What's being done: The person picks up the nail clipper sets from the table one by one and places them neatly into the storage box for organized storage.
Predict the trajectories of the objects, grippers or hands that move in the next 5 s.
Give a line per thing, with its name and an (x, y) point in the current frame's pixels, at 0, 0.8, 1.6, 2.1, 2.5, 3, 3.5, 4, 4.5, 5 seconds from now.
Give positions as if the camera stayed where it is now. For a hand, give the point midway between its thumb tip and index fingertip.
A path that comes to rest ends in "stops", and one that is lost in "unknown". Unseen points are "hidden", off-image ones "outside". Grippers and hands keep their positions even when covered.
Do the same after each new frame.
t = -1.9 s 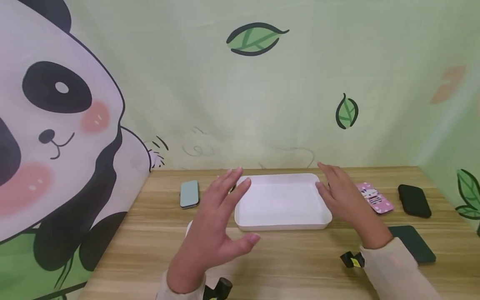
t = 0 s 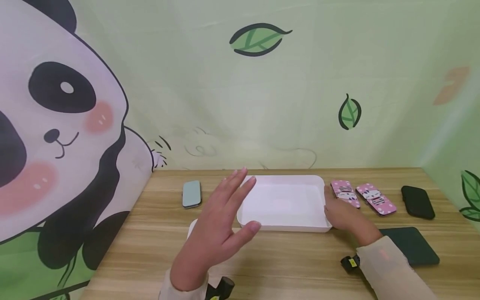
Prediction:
white and brown square nail clipper case: (192, 227) (192, 227) (192, 227) (192, 227) (213, 236) (213, 236) (213, 236) (214, 236) (216, 234) (220, 229)
left hand: (252, 196) (243, 195) (224, 213) (219, 220) (218, 226) (216, 232) (216, 231) (216, 230) (217, 228) (220, 223)

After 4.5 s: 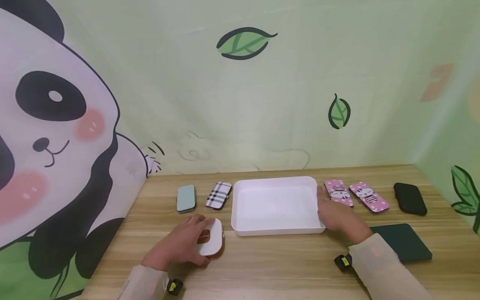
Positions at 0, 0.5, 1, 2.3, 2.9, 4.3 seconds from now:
white and brown square nail clipper case: (206, 238) (210, 233) (215, 220) (230, 202) (246, 195) (254, 197)
left hand: (212, 232) (215, 227) (219, 217) (234, 200) (248, 193) (256, 195)

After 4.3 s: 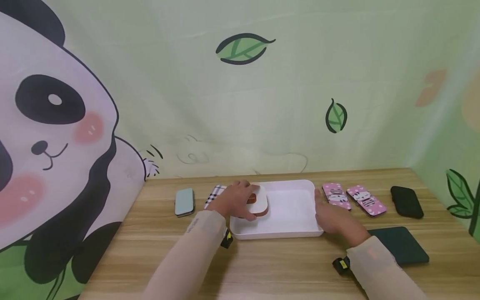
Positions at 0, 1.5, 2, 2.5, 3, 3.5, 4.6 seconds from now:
left hand: (255, 198) (255, 202) (255, 202) (254, 202) (251, 198) (243, 196) (228, 193)

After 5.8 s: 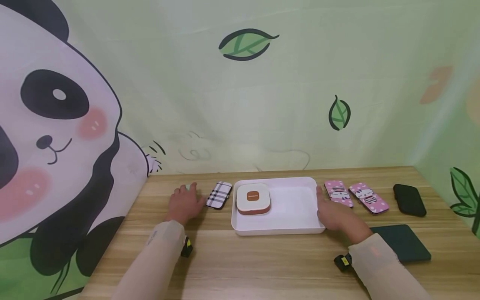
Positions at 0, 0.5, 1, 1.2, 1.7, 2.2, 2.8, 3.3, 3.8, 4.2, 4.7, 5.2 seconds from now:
mint green nail clipper case: (187, 189) (189, 193) (189, 193) (189, 193) (189, 194) (193, 194) (198, 189) (211, 185) (221, 184) (233, 184) (248, 184) (261, 187)
left hand: (201, 187) (197, 191) (196, 192) (196, 191) (196, 192) (195, 192) (200, 187) (212, 184) (220, 183) (230, 182) (243, 183) (253, 184)

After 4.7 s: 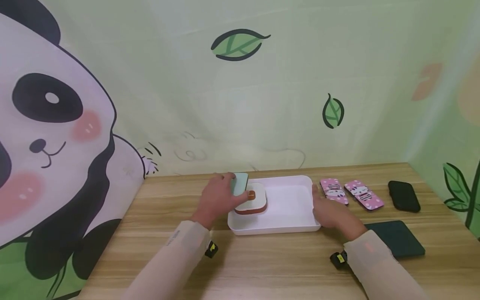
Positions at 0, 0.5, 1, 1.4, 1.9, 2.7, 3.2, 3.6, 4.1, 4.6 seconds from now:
mint green nail clipper case: (239, 183) (251, 186) (259, 189) (265, 189) (272, 192) (277, 199) (282, 201) stops
left hand: (239, 183) (249, 183) (255, 185) (261, 186) (268, 187) (275, 198) (278, 202) stops

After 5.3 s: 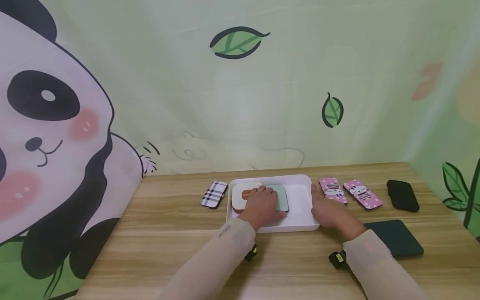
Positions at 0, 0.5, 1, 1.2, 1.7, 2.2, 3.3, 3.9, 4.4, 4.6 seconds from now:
left hand: (274, 201) (275, 200) (274, 200) (274, 199) (264, 186) (244, 177) (218, 191) stops

